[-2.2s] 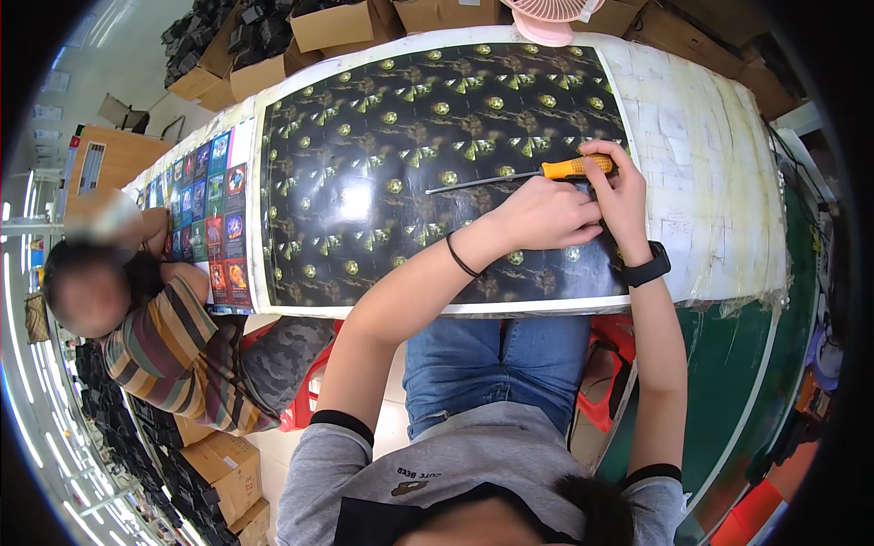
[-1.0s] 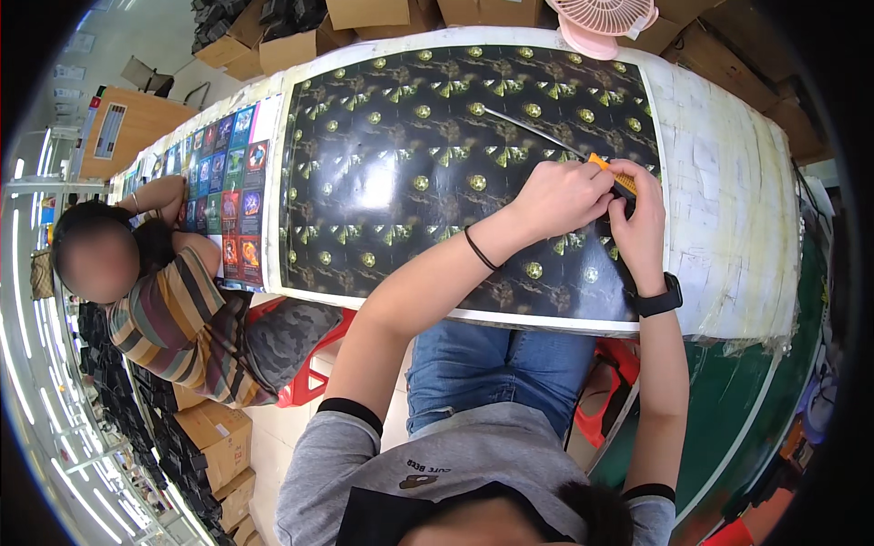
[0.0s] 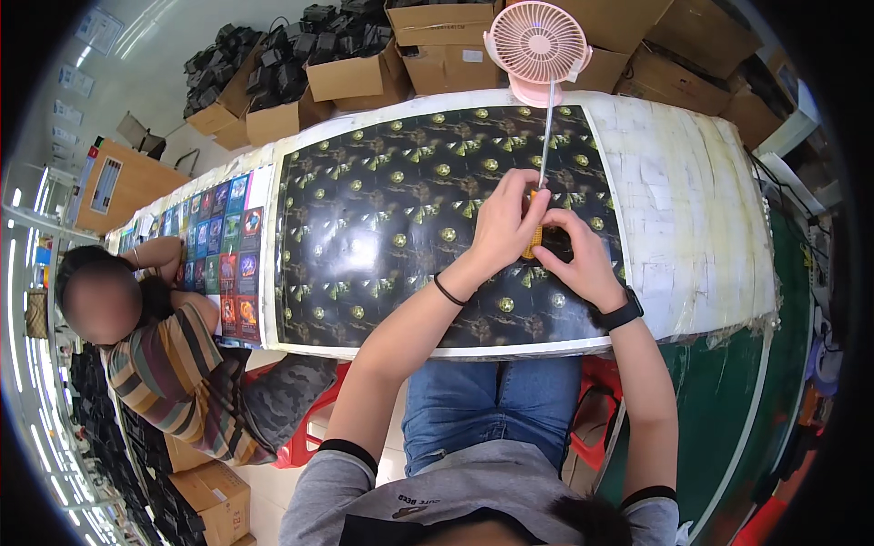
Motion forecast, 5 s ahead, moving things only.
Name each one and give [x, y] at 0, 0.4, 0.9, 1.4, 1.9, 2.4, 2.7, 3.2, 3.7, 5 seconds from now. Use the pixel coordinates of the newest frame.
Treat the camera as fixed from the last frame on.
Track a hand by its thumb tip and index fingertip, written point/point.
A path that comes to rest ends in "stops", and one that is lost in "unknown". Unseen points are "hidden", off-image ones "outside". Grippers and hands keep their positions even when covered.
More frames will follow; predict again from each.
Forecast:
orange-handled screwdriver: [541, 190] [526, 189] [533, 188] [532, 188] [541, 189] [579, 207] [581, 206] [584, 196] [582, 196] [557, 210]
left hand: [546, 196]/[538, 182] [541, 194]/[524, 171] [544, 196]/[530, 163] [548, 198]/[530, 161] [554, 203]/[538, 171] [580, 229]/[582, 193] [579, 226]/[583, 192] [577, 223]/[578, 183] [575, 221]/[577, 180] [566, 228]/[552, 176]
right hand: [535, 252]/[545, 217] [540, 243]/[553, 200] [542, 243]/[551, 201] [547, 243]/[548, 203] [549, 240]/[552, 206] [560, 240]/[566, 215] [566, 234]/[570, 214] [572, 229]/[583, 196] [574, 227]/[584, 197] [550, 246]/[556, 213]

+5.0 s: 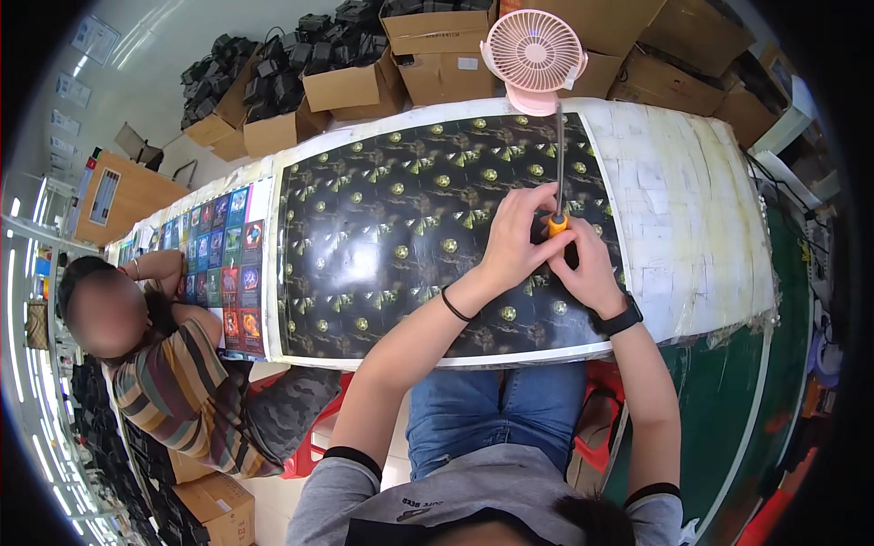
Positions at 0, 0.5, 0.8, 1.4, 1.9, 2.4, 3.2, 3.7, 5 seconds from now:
orange-handled screwdriver: [559, 216] [549, 208] [549, 211] [545, 200] [549, 197] [553, 198] [549, 205] stops
left hand: [567, 234]/[553, 183] [565, 228]/[543, 159] [559, 217]/[540, 155] [529, 192]/[497, 138] [534, 191]/[498, 139] [535, 195]/[500, 140] [537, 195]/[504, 142] [538, 194]/[502, 149] [519, 185]/[500, 153]
right hand: [551, 251]/[557, 218] [556, 245]/[558, 211] [548, 248]/[556, 211] [564, 230]/[571, 202] [573, 224]/[572, 203] [577, 221]/[574, 200] [558, 239]/[569, 206] [560, 236]/[564, 205] [564, 234]/[568, 206]

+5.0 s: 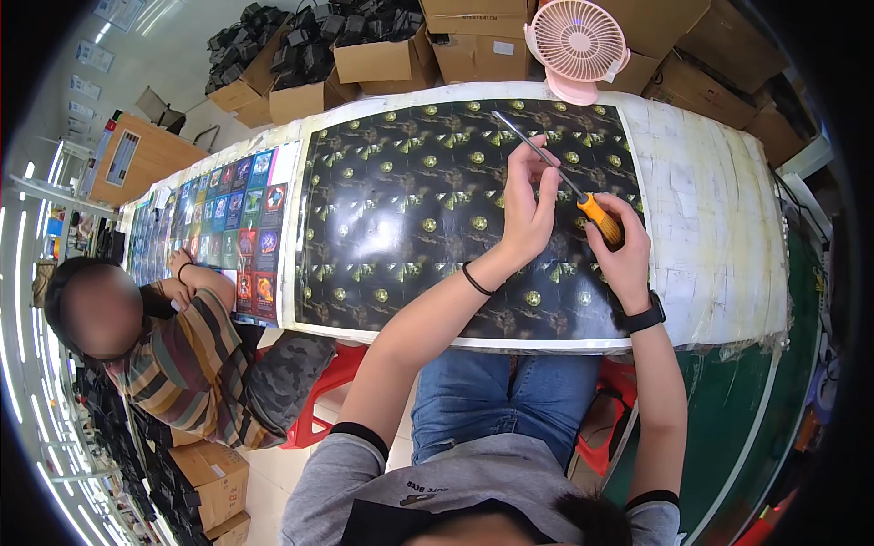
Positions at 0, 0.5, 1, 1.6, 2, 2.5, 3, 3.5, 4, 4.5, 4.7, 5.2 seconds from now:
left hand: [554, 171]/[538, 137] [552, 169]/[538, 135] [547, 166]/[524, 127] [554, 173]/[528, 130] [556, 173]/[527, 127] [557, 174]/[526, 125] [554, 175]/[522, 126] [559, 184]/[520, 125] [564, 194]/[529, 127] [556, 188]/[525, 129] [554, 185]/[523, 129] [556, 178]/[530, 121]
right hand: [593, 225]/[600, 198] [602, 218]/[609, 192] [597, 219]/[596, 197] [583, 232]/[593, 202] [598, 219]/[603, 194] [587, 225]/[598, 193] [593, 220]/[592, 190] [596, 217]/[596, 190] [600, 218]/[588, 201] [600, 215]/[594, 202] [600, 220]/[597, 209] [585, 224]/[580, 215]

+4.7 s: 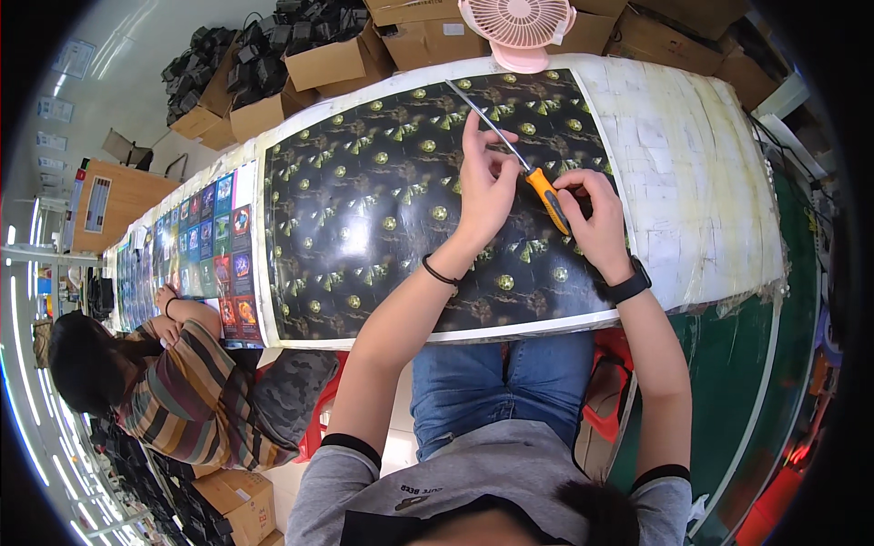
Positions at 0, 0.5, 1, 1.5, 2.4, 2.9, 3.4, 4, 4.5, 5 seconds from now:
orange-handled screwdriver: [529, 171] [524, 170] [562, 141] [567, 144] [540, 133] [551, 146] [551, 144] [541, 139] stops
left hand: [512, 160]/[470, 108] [512, 154]/[475, 99] [553, 192]/[553, 133] [559, 196]/[558, 133] [544, 168]/[532, 129] [554, 181]/[540, 140] [553, 181]/[542, 140] [541, 169]/[534, 130] [539, 180]/[536, 135] [538, 181]/[537, 134]
right hand: [566, 190]/[561, 179] [550, 197]/[545, 187] [572, 177]/[565, 163] [575, 180]/[570, 164] [561, 184]/[563, 169] [562, 190]/[563, 182] [564, 188]/[565, 182] [560, 187]/[560, 180] stops

